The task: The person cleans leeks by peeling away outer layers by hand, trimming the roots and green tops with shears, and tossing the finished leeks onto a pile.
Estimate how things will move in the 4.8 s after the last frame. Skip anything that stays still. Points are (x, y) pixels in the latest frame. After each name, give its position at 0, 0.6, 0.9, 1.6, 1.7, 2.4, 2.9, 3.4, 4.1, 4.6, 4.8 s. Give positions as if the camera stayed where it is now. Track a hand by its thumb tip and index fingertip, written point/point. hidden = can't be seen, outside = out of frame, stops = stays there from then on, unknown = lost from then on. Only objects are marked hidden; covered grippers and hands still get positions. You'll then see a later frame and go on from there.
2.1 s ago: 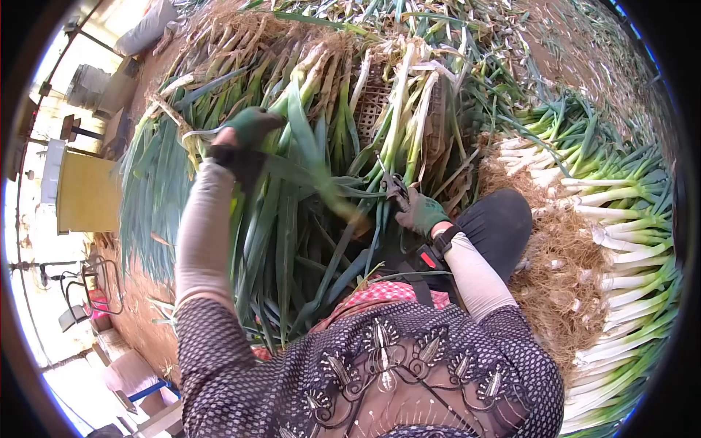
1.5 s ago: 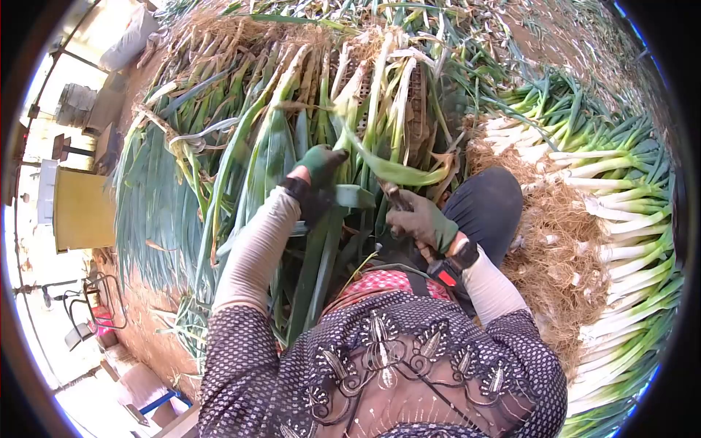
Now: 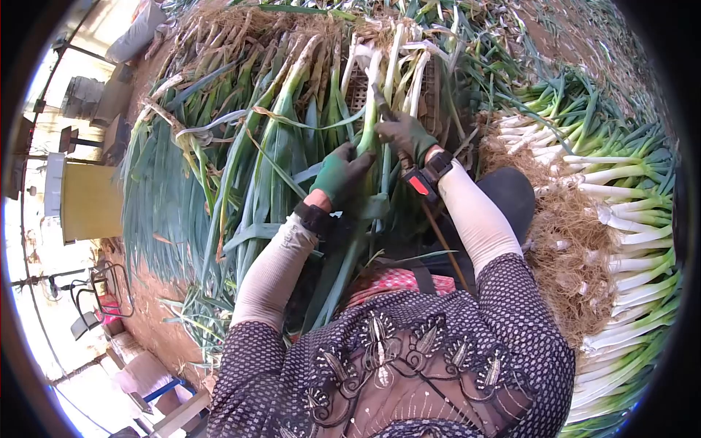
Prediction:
metal air nozzle tool with orange hose: (387, 114) (408, 132) (402, 148) (396, 167) (397, 169) (405, 164) (403, 170) (409, 95) (425, 165) (427, 167) (421, 166)
thick leek with long leaves: (282, 109) (282, 109) (280, 119) (284, 112) (284, 114) (341, 123) (361, 121) (367, 118) (360, 114) (375, 116) (375, 116)
left hand: (370, 155)/(363, 154) (319, 129)/(307, 118) (283, 135)/(264, 129) (283, 137)/(267, 132) (283, 144)/(270, 138) (322, 140)/(305, 130) (348, 136)/(340, 137) (344, 155)/(349, 142) (356, 138)/(360, 134) (302, 139)/(275, 133) (293, 140)/(278, 144)
right hand: (376, 128)/(382, 126) (401, 152)/(411, 147) (396, 168)/(405, 160) (392, 188)/(403, 176) (392, 190)/(403, 177) (398, 184)/(400, 181) (399, 191)/(403, 184) (398, 107)/(407, 115) (416, 188)/(418, 185) stops

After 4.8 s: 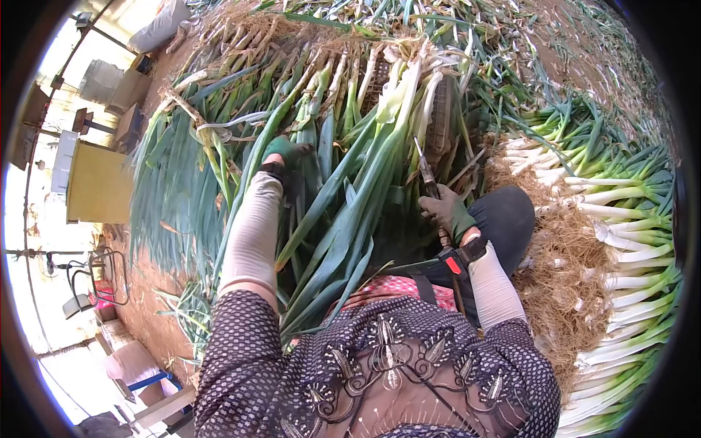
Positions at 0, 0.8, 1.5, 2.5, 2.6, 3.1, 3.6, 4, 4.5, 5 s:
metal air nozzle tool with orange hose: (428, 178) (426, 190) (425, 190) (385, 113) (383, 103) (368, 111) (454, 61) (415, 119) (440, 153) (389, 159)
slender leek: (307, 115) (304, 111) (347, 122) (356, 139) (354, 138) (364, 146) (416, 120) (403, 136) (403, 145) (403, 145)
leek with long leaves: hidden hidden hidden hidden hidden hidden hidden hidden (300, 146) (338, 133)
left hand: (308, 145)/(293, 147) (310, 139)/(295, 130) (348, 139)/(335, 143) (366, 158)/(353, 167) (365, 159)/(351, 168) (376, 168)/(357, 171) (393, 207)/(387, 152) (391, 305)/(403, 241) (311, 156)/(292, 152) (325, 158)/(327, 149)
right hand: (421, 198)/(426, 195) (417, 210)/(434, 201) (422, 212)/(434, 199) (367, 117)/(380, 129) (363, 107)/(373, 117) (363, 129)/(368, 134) (434, 82)/(427, 77) (404, 130)/(411, 134) (430, 166)/(433, 166) (386, 180)/(389, 184)

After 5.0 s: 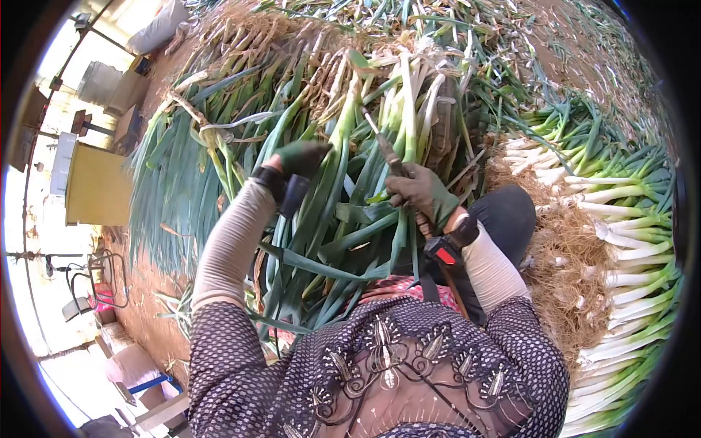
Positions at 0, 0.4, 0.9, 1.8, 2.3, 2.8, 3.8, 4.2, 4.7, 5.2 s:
metal air nozzle tool with orange hose: (392, 160) (389, 185) (371, 132) (361, 115) (445, 63) (403, 149) (371, 164) (356, 127) (346, 114) (357, 171)
leek with long leaves: (341, 134) (342, 137) (340, 137) (338, 155) (399, 123) (389, 123) stops
pair of thick leeks: hidden hidden hidden hidden hidden (324, 144) (325, 134) (331, 131) (321, 142) (321, 140)
left hand: (328, 159)/(329, 150) (348, 167)/(337, 165) (346, 167)/(334, 168) (345, 184)/(343, 179) (391, 156)/(393, 145) (322, 159)/(301, 159) (338, 149)/(313, 130) (339, 154)/(320, 131) (323, 167)/(326, 153) (326, 172)/(328, 150)
right hand: (390, 180)/(392, 184) (388, 211)/(393, 210) (368, 147)/(377, 160) (356, 124)/(356, 133) (422, 68)/(411, 66) (396, 169)/(403, 161) (368, 190)/(371, 190) (350, 139)/(355, 147) (345, 125)/(348, 136) (359, 194)/(366, 196)

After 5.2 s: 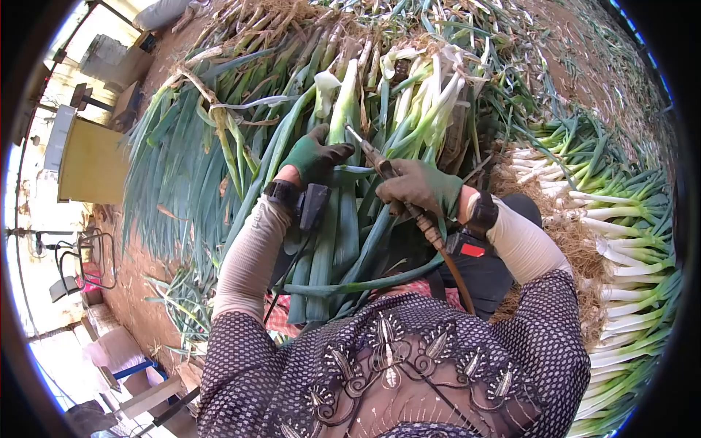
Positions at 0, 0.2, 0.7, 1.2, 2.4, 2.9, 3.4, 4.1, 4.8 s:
metal air nozzle tool with orange hose: (381, 165) (381, 131) (397, 102) hidden hidden hidden hidden hidden hidden
pair of thick leeks: (338, 129) (341, 129) (337, 117) (330, 96) (335, 66) (319, 95) (330, 109) (300, 192) (282, 213)
peeled outer leek leaves: hidden hidden hidden hidden hidden hidden hidden (430, 82) (479, 62)
left hand: (341, 163)/(345, 140) (351, 164)/(340, 147) (333, 135)/(334, 131) (335, 107)/(333, 115) (320, 27)/(337, 38) (342, 115)/(347, 87) (351, 144)/(354, 103) (319, 245)/(335, 184) (299, 257)/(301, 208)
right hand: (381, 189)/(387, 192) (375, 152)/(382, 160) (391, 121)/(405, 112) (440, 140)/(444, 141) (339, 62)/(337, 50) (346, 87)/(337, 79) (353, 99)/(341, 86) outside outside

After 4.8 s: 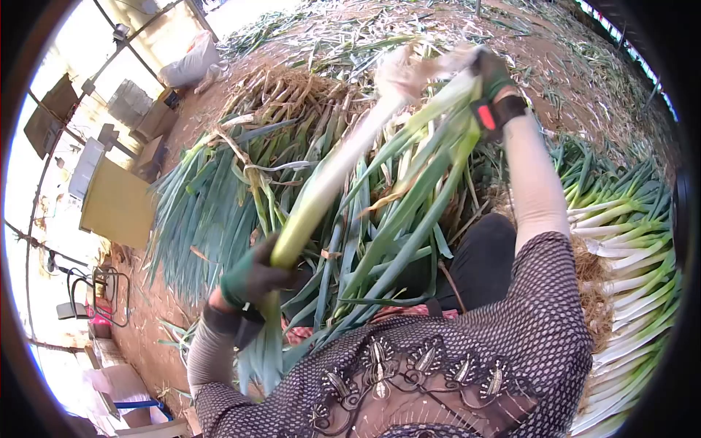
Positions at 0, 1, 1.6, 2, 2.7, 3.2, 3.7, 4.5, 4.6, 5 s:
pair of thick leeks: (290, 243) (328, 253) (339, 251) (344, 248) (313, 241) (309, 239) (331, 238) (661, 175) hidden (649, 317)
peeled outer leek leaves: (449, 115) (458, 123) (464, 107) (464, 129) (568, 130) (529, 269) hidden hidden hidden hidden
left hand: (302, 277)/(305, 242) (326, 280)/(322, 251) (335, 277)/(332, 245) (340, 272)/(338, 246) (320, 269)/(316, 246) (316, 263)/(314, 240) (330, 270)/(335, 246) (215, 75)/(220, 53) (218, 94)/(222, 76) (335, 194)/(337, 187)
right hand: (467, 50)/(462, 51) (401, 66)/(412, 84) (465, 52)/(466, 57) (427, 97)/(427, 86) (584, 110)/(590, 116) (523, 264)/(528, 257) (371, 190)/(337, 152) unknown

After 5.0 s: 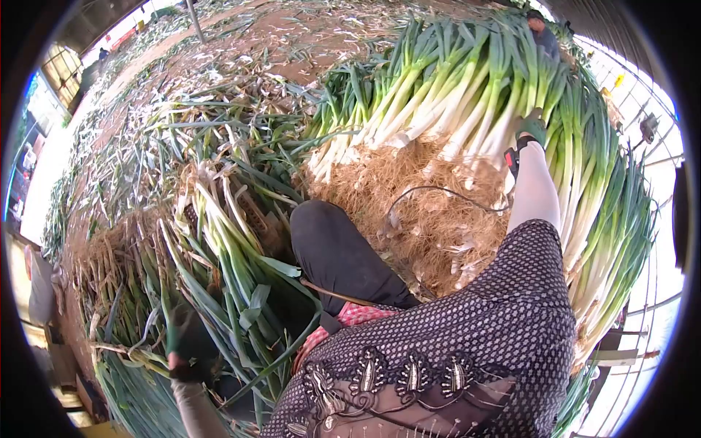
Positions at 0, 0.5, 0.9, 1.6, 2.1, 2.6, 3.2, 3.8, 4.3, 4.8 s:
bunch of leeks: (228, 254) (228, 254) (228, 254) (225, 250) (178, 269) (132, 298) (151, 309) (188, 254) (173, 270) (192, 270)
peeled outer leek leaves: hidden hidden hidden hidden hidden hidden (167, 221) (271, 90) (288, 46) (249, 115)
left hand: (190, 313)/(187, 306) (238, 296)/(225, 294) (209, 308)/(207, 307) (243, 268)/(235, 269) (198, 298)/(188, 276) (137, 282)/(136, 270) (163, 313)/(174, 288) (189, 281)/(198, 247) (189, 278)/(195, 273) (213, 286)/(216, 275)
right hand: (520, 113)/(540, 107) (483, 89)/(502, 77) (249, 234)/(250, 227) (239, 252)/(240, 259) (169, 212)/(169, 227) (165, 335)/(137, 305) (96, 84)/(84, 101) (238, 9)/(232, 7) (262, 19)/(263, 19) (211, 71)/(213, 56)

